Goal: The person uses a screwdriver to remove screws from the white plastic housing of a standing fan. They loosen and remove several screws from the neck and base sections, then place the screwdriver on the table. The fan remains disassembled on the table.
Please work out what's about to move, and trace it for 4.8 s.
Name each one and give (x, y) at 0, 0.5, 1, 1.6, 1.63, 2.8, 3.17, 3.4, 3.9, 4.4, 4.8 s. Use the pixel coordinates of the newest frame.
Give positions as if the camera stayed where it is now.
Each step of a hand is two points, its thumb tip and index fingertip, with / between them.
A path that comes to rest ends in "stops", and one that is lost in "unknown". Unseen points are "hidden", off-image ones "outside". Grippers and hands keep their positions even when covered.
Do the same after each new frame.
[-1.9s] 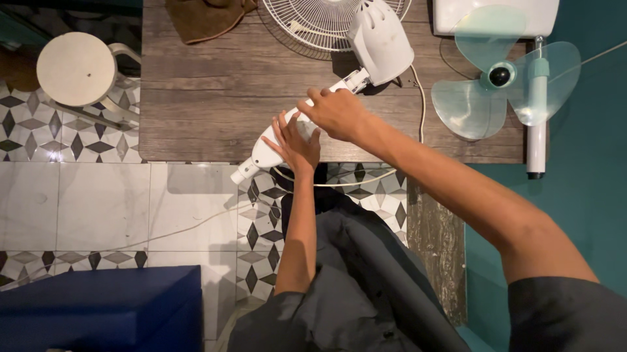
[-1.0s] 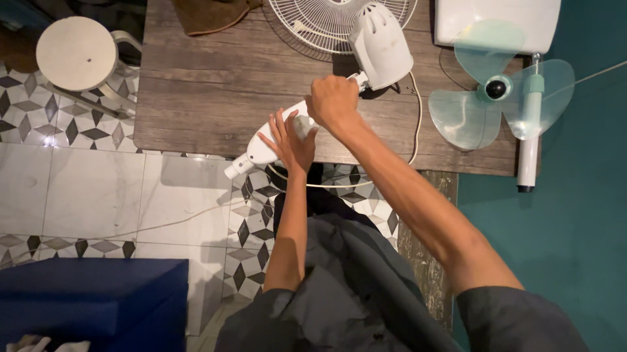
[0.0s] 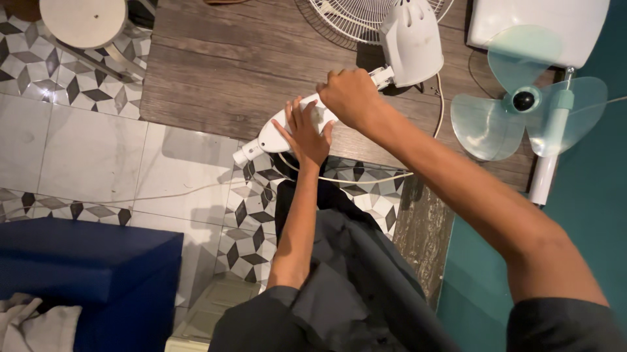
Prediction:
right hand: (335, 100)/(331, 90) (335, 98)/(339, 91) (340, 112)/(342, 82) (333, 95)/(345, 86) (333, 94)/(347, 86) (330, 103)/(344, 92) (325, 91)/(339, 89) (322, 92)/(339, 95) (333, 107)/(348, 89) (347, 100)/(345, 92) (332, 98)/(349, 94)

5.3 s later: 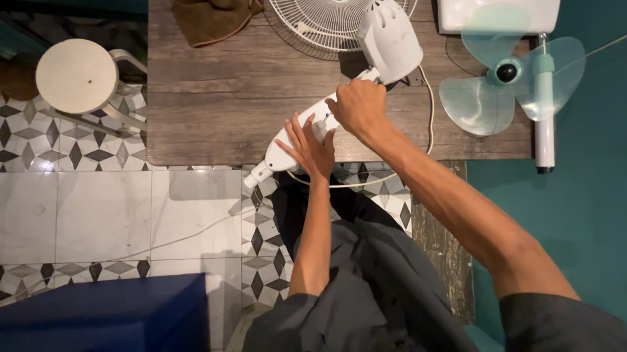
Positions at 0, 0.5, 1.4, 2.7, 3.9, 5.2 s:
green-handled screwdriver: (332, 111) (333, 111) (414, 124) (398, 122) stops
left hand: (334, 129)/(312, 116) (335, 128)/(311, 116) (334, 132)/(309, 117) (329, 135)/(303, 104) (328, 126)/(317, 102) (301, 159)/(271, 117)
right hand: (328, 103)/(346, 102) (336, 118)/(345, 100) (429, 125)/(423, 130) (346, 123)/(341, 119) (334, 117)/(327, 108) (404, 115)/(400, 116)

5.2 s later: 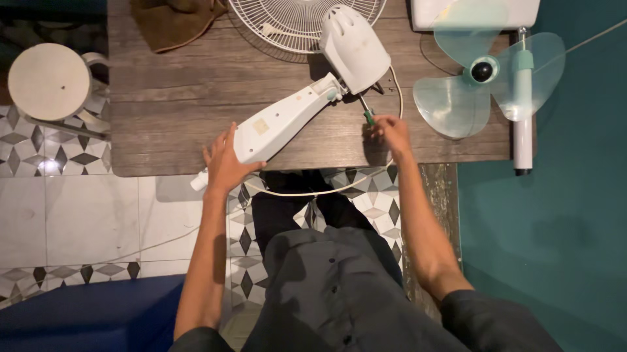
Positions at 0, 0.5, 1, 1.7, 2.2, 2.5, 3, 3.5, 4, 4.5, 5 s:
small dark screw: hidden (396, 92) (399, 91) (406, 98) (378, 138) (364, 154) (302, 165) (271, 163) (262, 159) stops
left hand: (265, 167)/(232, 124) (315, 157)/(303, 122) (318, 156)/(312, 123) (285, 162)/(259, 124) (257, 178)/(231, 124) (254, 168)/(227, 122) (259, 168)/(232, 130) stops
right hand: (376, 117)/(373, 117) (400, 95)/(404, 92) (395, 93)/(402, 90) (406, 93)/(408, 93) (378, 135)/(378, 135) (364, 154)/(364, 153) (305, 165)/(303, 162) (276, 163)/(274, 161) (269, 159)/(268, 158) (265, 158)/(268, 154) (306, 151)/(306, 149)

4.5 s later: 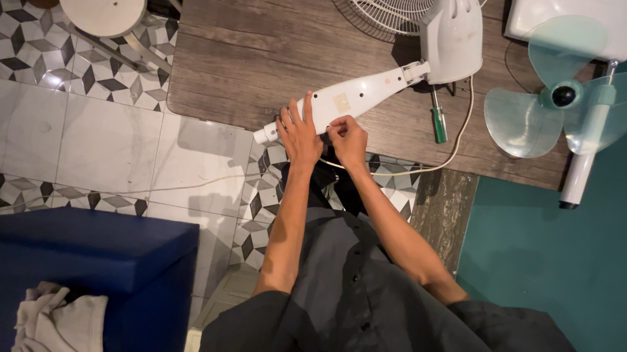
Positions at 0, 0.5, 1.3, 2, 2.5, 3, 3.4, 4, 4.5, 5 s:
green-handled screwdriver: (438, 119) (438, 119) (437, 116) (454, 137) (411, 117) (363, 121) (357, 120) (352, 120) (329, 123) (333, 127)
right hand: (330, 128)/(334, 125) (369, 131)/(370, 129) (436, 130)/(450, 114) (469, 147)/(476, 141) (436, 124)/(440, 115) (363, 128)/(371, 114) (353, 130)/(361, 115) (348, 130)/(356, 115) (325, 137)/(331, 118) (334, 136)/(334, 120)

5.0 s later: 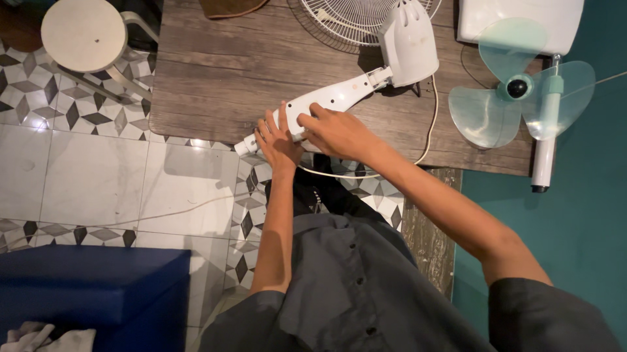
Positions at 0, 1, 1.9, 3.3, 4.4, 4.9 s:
right hand: (306, 139)/(305, 124) (305, 134)/(313, 118) (302, 137)/(308, 117) (306, 136)/(315, 117) (316, 135)/(321, 119) (310, 138)/(321, 121)

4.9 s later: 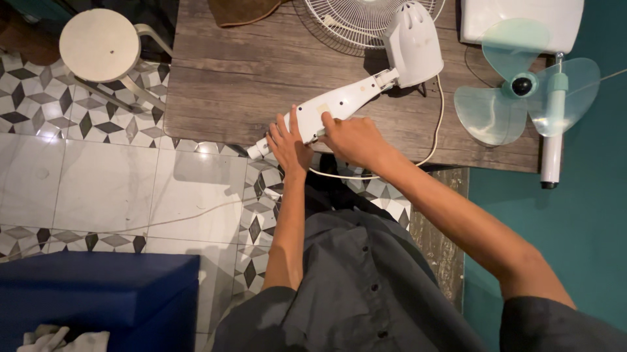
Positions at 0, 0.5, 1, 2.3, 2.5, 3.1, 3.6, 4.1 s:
left hand: (308, 143)/(292, 106) (306, 141)/(293, 106) (309, 142)/(290, 106) (308, 145)/(293, 105) (308, 144)/(293, 104) (310, 145)/(292, 103) (322, 138)/(318, 120) (314, 132)/(314, 128)
right hand: (320, 140)/(330, 123) (326, 141)/(324, 129) (321, 141)/(326, 126) (325, 132)/(323, 122) (319, 137)/(322, 115) (312, 133)/(328, 117) (312, 123)/(327, 107) (314, 132)/(304, 109)

